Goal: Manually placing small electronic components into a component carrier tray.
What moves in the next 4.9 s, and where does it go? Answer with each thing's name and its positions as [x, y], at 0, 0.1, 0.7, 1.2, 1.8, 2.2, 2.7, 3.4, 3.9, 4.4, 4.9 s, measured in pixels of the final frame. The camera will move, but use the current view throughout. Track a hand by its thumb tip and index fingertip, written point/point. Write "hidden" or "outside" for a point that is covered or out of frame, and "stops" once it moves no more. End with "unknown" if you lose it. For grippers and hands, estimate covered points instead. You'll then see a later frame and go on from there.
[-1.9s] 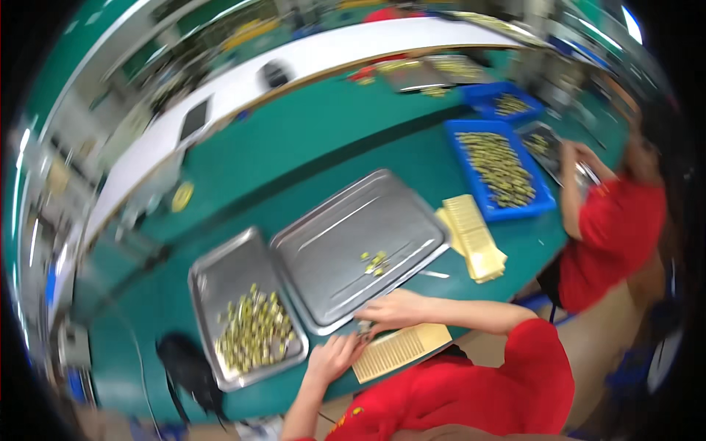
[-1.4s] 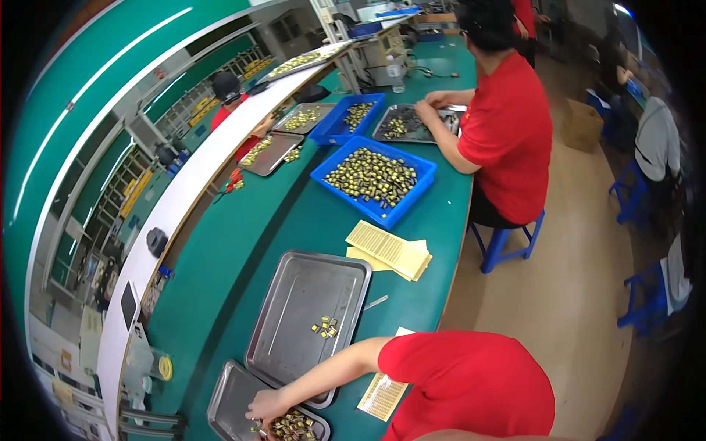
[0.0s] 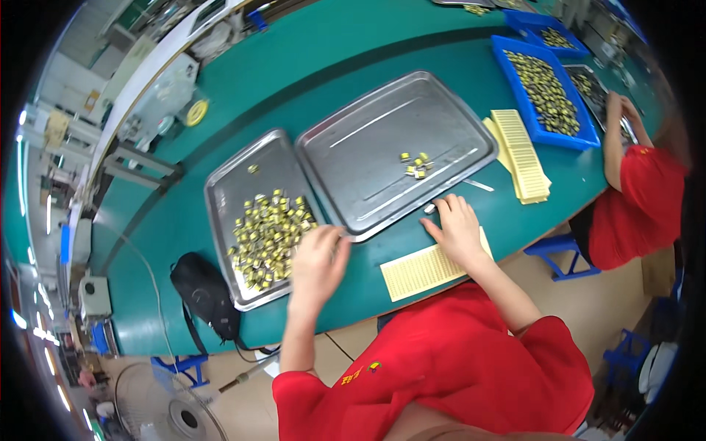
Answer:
small yellow-taped transformer: hidden hidden hidden hidden [404, 228] [388, 250] [395, 252] stops
small yellow-taped transformer: [430, 208] [415, 219] hidden hidden [421, 211] [411, 239] [403, 248] stops
small yellow-taped transformer: hidden hidden hidden hidden [404, 156] [404, 156] [404, 156] [404, 156] [402, 182] [410, 219] [413, 230]
small yellow-taped transformer: hidden hidden hidden hidden [418, 172] [418, 172] [418, 172] [425, 183] [430, 190] [432, 217] [431, 224]
left hand: [345, 242]/[337, 229] [368, 253]/[361, 233] [265, 217]/[264, 206] [409, 178]/[414, 165] [402, 234]/[402, 217] [389, 256]/[388, 241] [396, 261]/[392, 245] [404, 188]/[403, 172] [402, 191]/[400, 173] [416, 228]/[408, 205] [415, 242]/[411, 221]
right hand: [429, 220]/[438, 206] [409, 226]/[418, 216] [412, 201]/[409, 189] [431, 167]/[430, 155] [426, 210]/[413, 200] [417, 243]/[406, 231] [412, 254]/[395, 236] [423, 172]/[432, 156] [428, 199]/[429, 182] [432, 228]/[430, 210] [434, 234]/[430, 217]

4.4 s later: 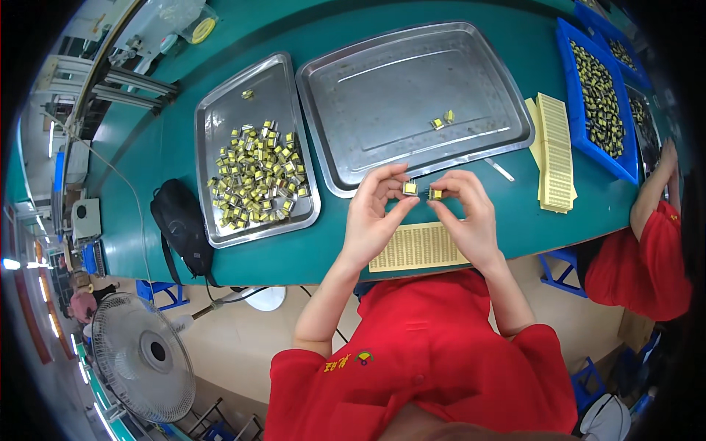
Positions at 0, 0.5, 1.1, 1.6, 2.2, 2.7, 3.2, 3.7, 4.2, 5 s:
large empty steel tray: [413, 105] [413, 105] [413, 105] [413, 105] [413, 105] [413, 105] [413, 105] [413, 105] [417, 101] [489, 19]
small yellow-taped transformer: [410, 189] [410, 201] [405, 212] [394, 215] [405, 215] stops
small yellow-taped transformer: [436, 193] [433, 201] [416, 212] [404, 213] [416, 213] stops
small yellow-taped transformer: [438, 123] [438, 123] [438, 123] [438, 123] [438, 123] [432, 146] [428, 211] stops
small yellow-taped transformer: [449, 116] [449, 116] [449, 116] [449, 116] [449, 116] [460, 144] [448, 209] [437, 209] stops
left hand: [414, 200]/[412, 171] [410, 214]/[410, 190] [406, 222]/[406, 200] [395, 225]/[393, 204] [416, 182]/[412, 157] [433, 158]/[434, 134] [426, 221]/[432, 201] [423, 220]/[430, 197] [482, 285]/[508, 258] outside/[544, 432]
right hand: [434, 204]/[436, 184] [433, 211]/[434, 192] [422, 220]/[414, 198] [413, 223]/[406, 200] [449, 144]/[448, 127] [460, 153]/[462, 135] [450, 216]/[449, 199] [439, 219]/[436, 201] [528, 116]/[533, 106] [582, 84]/[573, 91]

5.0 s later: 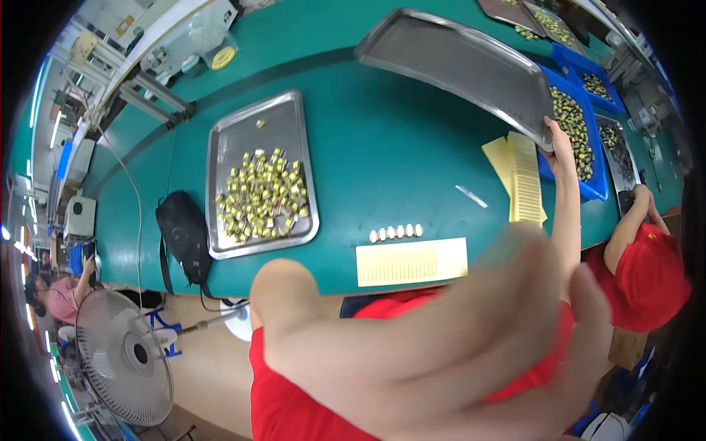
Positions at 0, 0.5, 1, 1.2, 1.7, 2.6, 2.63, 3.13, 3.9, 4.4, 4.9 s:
large empty steel tray: [469, 68] [573, 73] [575, 75] [576, 72] [581, 68] stops
steel tray holding yellow components: [510, 13] [510, 13] [510, 13] [510, 13] [510, 13] [510, 13] [510, 13] [510, 13] [510, 13] [510, 13] [446, 50]
left hand: [524, 365]/[506, 270] [529, 305]/[486, 194] [515, 205]/[451, 132] [507, 180]/[460, 120] [538, 232]/[507, 151] outside outside [193, 411]/[179, 410] unknown
right hand: [550, 117]/[542, 125] [570, 97]/[563, 100] [564, 82]/[560, 81] [563, 78]/[558, 75] [497, 94]/[486, 93] [414, 175]/[403, 180] [408, 174]/[398, 180] [378, 175]/[371, 180] [465, 163]/[459, 163] [478, 86]/[474, 89] [493, 65]/[495, 73]

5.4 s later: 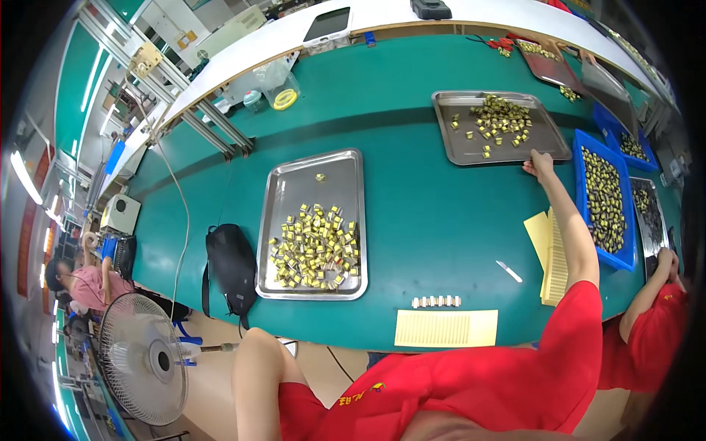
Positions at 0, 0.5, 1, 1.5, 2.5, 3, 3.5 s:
steel tray holding yellow components: [499, 128] [474, 204] [473, 219] [473, 219] [473, 219] [465, 217] [466, 217]
pile of yellow components: [501, 118] [501, 118] [501, 118] [457, 186] [456, 233] [449, 232] [449, 232]
left hand: outside outside [315, 439]/outside [449, 160]/[447, 151] [434, 229]/[429, 213] [408, 287]/[412, 275] [391, 271]/[393, 262]
right hand: [530, 149]/[530, 157] [511, 217]/[508, 228] [508, 258]/[502, 262] [463, 153]/[466, 148] [443, 221]/[433, 209] [484, 177]/[481, 173] [478, 205]/[472, 199]

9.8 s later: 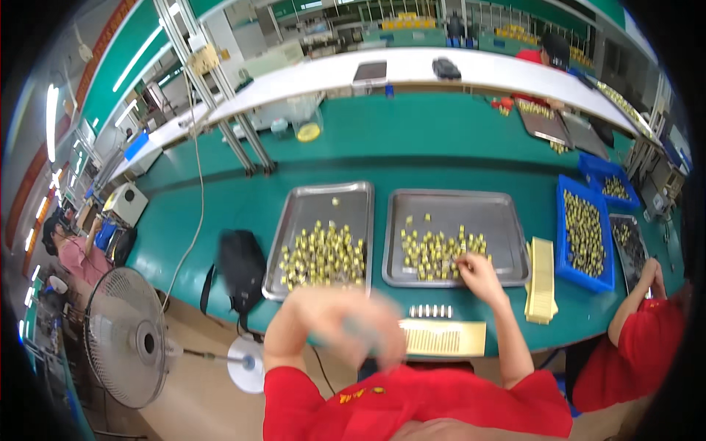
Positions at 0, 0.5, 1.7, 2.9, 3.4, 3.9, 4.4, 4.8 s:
small yellow-taped transformer: hidden hidden [415, 304] [451, 305] [458, 315] stops
small yellow-taped transformer: hidden hidden [453, 302] [471, 309] [469, 314] [461, 316] stops
left hand: [355, 368]/[392, 359] [403, 270]/[401, 261] [414, 311]/[416, 296] [449, 312]/[453, 298] [455, 322]/[460, 304] [450, 324]/[458, 307] [430, 276]/[434, 268] [433, 276]/[437, 269]
right hand: [463, 266]/[457, 263] [422, 271]/[423, 266] [459, 304]/[448, 293] [477, 307]/[467, 301] [470, 320]/[469, 305] [460, 322]/[460, 309] [455, 277]/[451, 271] [454, 279]/[454, 271]

